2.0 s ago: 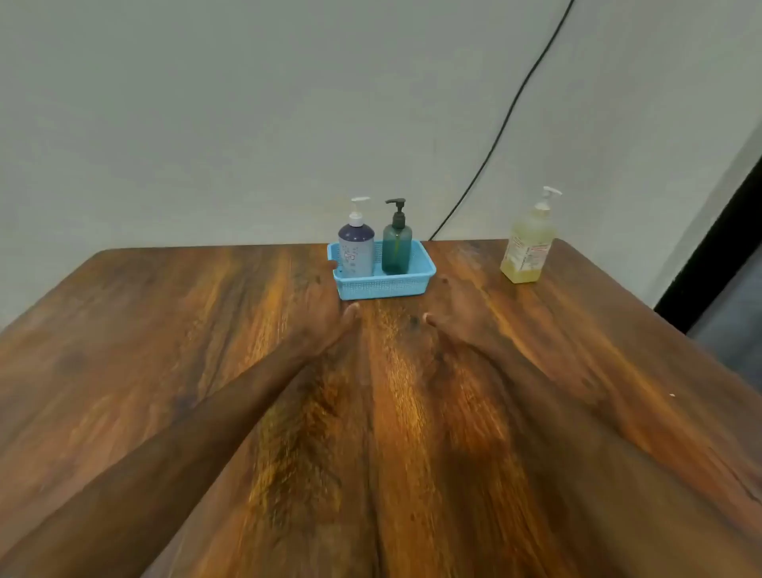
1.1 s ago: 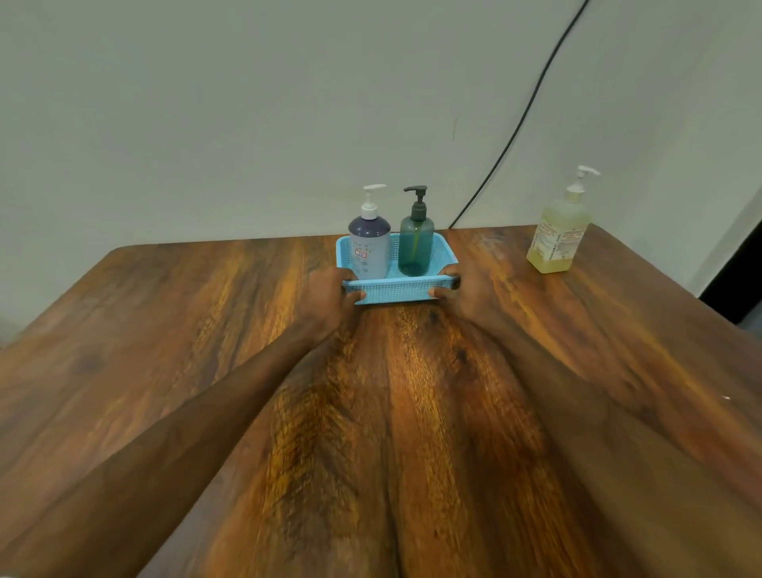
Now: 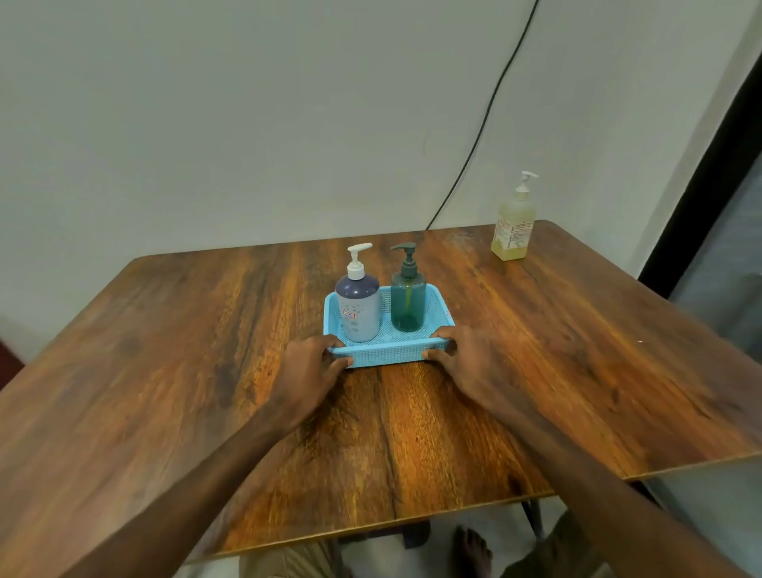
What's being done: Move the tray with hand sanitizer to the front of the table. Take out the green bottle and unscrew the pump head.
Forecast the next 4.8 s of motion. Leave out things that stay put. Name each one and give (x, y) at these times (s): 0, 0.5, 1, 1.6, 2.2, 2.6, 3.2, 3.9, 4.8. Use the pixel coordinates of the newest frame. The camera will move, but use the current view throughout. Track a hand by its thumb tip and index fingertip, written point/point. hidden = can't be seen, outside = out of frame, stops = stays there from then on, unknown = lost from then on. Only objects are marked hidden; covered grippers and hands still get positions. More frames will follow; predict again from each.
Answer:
blue plastic basket tray: (388, 331) (384, 328) (386, 324) (403, 322) stops
green bottle: (408, 303) (405, 300) (417, 289) (467, 371) (467, 372) (473, 380) (465, 376) stops
dark green pump head with yellow tube: (408, 262) (405, 260) (421, 248) (472, 331) (470, 331) (470, 329) (472, 329) (473, 324) (471, 310)
left hand: (350, 358)/(345, 341) (382, 354)/(375, 328) (393, 349)/(393, 336) (480, 347)/(472, 316) (488, 345)/(472, 331) (512, 320)/(495, 321) (499, 343)/(464, 323) (479, 338)/(466, 313) (480, 323)/(466, 303)
right hand: (427, 351)/(433, 332) (406, 303)/(427, 280) (398, 286)/(421, 262) (456, 376)/(462, 335) (446, 378)/(467, 337) (457, 382)/(467, 358) (450, 381)/(467, 339) (449, 375)/(470, 331) (445, 377)/(474, 331)

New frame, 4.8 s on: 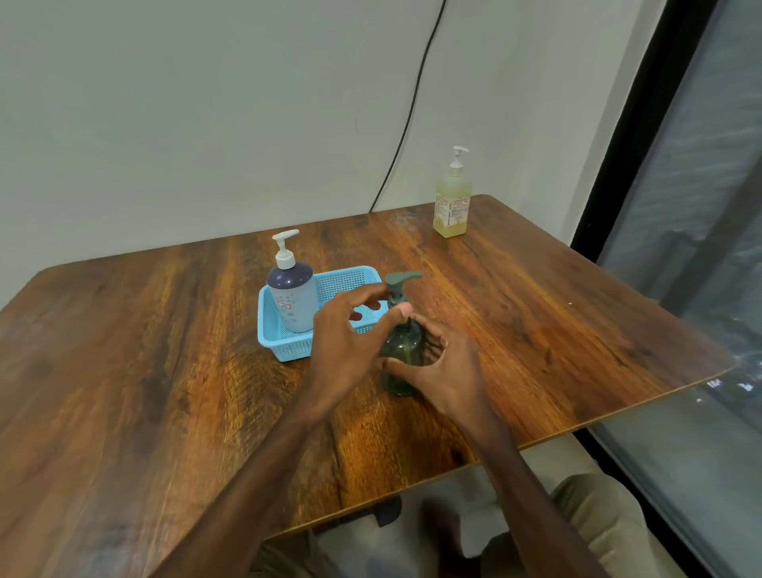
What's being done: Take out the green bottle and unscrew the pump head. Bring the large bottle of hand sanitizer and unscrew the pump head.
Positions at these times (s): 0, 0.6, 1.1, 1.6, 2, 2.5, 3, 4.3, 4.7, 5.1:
green bottle: (402, 355) (402, 353) (403, 354) (434, 351) (442, 351) (436, 348) stops
dark green pump head with yellow tube: (396, 292) (361, 176) (376, 216) (379, 336) (398, 355) (394, 360) (390, 365) stops
large yellowish sanitizer bottle: (452, 205) (452, 205) (452, 205) (452, 205) (452, 205) (452, 205) (452, 205) (452, 207) (461, 226) (495, 266)
white pump head with tube: (457, 158) (457, 158) (457, 158) (457, 158) (457, 158) (457, 158) (457, 158) (457, 158) (467, 174) (508, 197)
left hand: (405, 304)/(393, 285) (365, 179)/(364, 164) (379, 214)/(378, 200) (389, 331)/(378, 328) (405, 356)/(396, 364) (405, 340)/(398, 319) (439, 250)/(436, 254) (439, 285)/(428, 263) (434, 285)/(423, 270) (431, 266)/(426, 263)
right hand: (378, 362)/(407, 312) (380, 364)/(413, 310) (378, 366)/(410, 311) (411, 363)/(438, 311) (420, 362)/(450, 309) (413, 357)/(447, 301) (472, 287)/(481, 271) (436, 210)/(463, 196) (444, 232)/(470, 214) (473, 275)/(503, 247)

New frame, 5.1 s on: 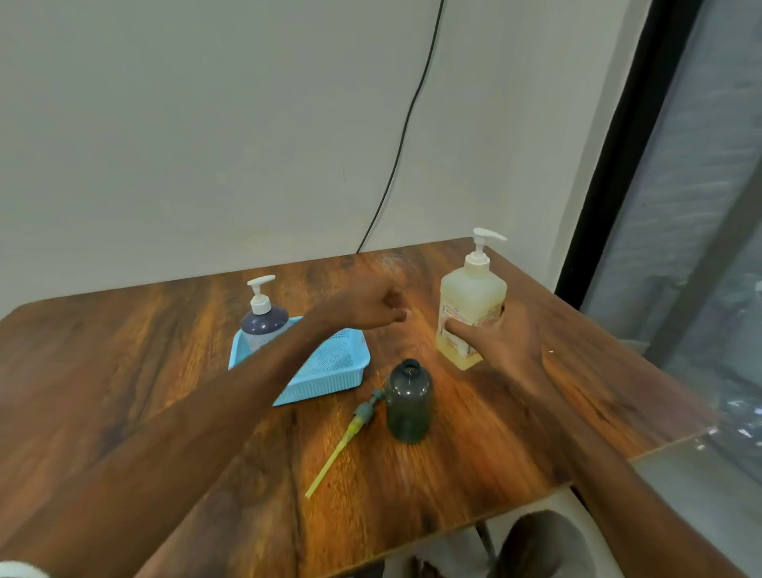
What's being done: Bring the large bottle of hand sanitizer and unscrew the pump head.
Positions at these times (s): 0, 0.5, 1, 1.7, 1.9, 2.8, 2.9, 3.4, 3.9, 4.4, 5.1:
large yellowish sanitizer bottle: (470, 316) (484, 407) (478, 399) (491, 388) (499, 398) (491, 402) (491, 394) (487, 399) stops
white pump head with tube: (480, 249) (496, 338) stops
left hand: (408, 313)/(404, 309) (418, 426)/(415, 355) (430, 405)/(410, 351) (507, 390)/(485, 324) (503, 355)/(505, 344) (523, 368)/(479, 327) (515, 397)/(477, 339) (508, 404)/(473, 342) stops
right hand: (449, 324)/(479, 295) (456, 420)/(498, 380) (449, 409)/(501, 373) (458, 391)/(499, 342) (483, 373)/(486, 356) (483, 416)/(496, 358) (520, 404)/(522, 354) (475, 352)/(502, 328) (470, 352)/(497, 330) (480, 356)/(502, 325) (475, 362)/(490, 327)

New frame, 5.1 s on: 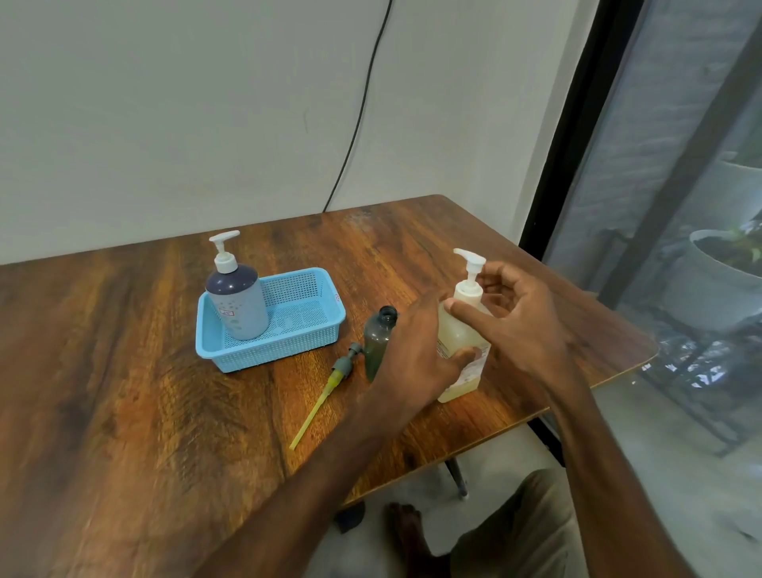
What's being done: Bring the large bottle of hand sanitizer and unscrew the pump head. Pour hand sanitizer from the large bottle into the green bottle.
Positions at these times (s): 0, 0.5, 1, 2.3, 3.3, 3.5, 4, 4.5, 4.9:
white pump head with tube: (470, 280) (488, 256) (488, 250) (507, 366) (430, 303) stops
left hand: (477, 346)/(452, 285) (475, 347)/(447, 286) (475, 348)/(448, 285) (480, 348)/(449, 281) (404, 362)/(379, 306) (405, 375)/(388, 315) (399, 386)/(380, 313) (401, 387)/(382, 313) (406, 383)/(386, 317)
right hand: (452, 306)/(465, 272) (480, 272)/(483, 244) (479, 262)/(479, 238) (483, 315)/(469, 312) (444, 376)/(477, 324) (445, 384)/(475, 329) (449, 392)/(476, 330) (456, 393)/(484, 328) (463, 386)/(491, 325)

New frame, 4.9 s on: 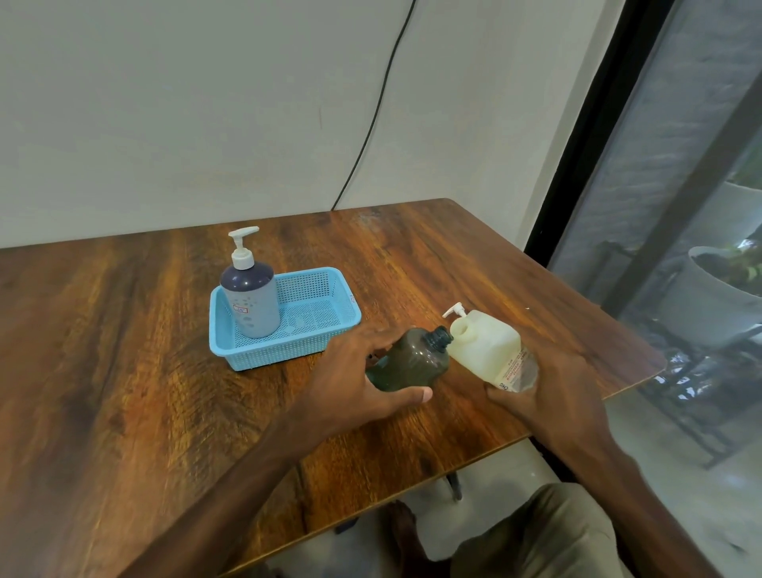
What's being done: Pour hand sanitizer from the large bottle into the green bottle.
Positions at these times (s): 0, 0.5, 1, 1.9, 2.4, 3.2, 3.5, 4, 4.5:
large yellowish sanitizer bottle: (491, 352) (492, 341) (489, 332) (485, 323) (481, 322) stops
right hand: (484, 395)/(512, 334) (489, 384)/(516, 318) (492, 369)/(513, 307) (488, 355)/(501, 288) (488, 352)/(498, 287) (484, 352)/(494, 289) (483, 352)/(491, 288) (483, 349)/(492, 283) (486, 352)/(494, 289)

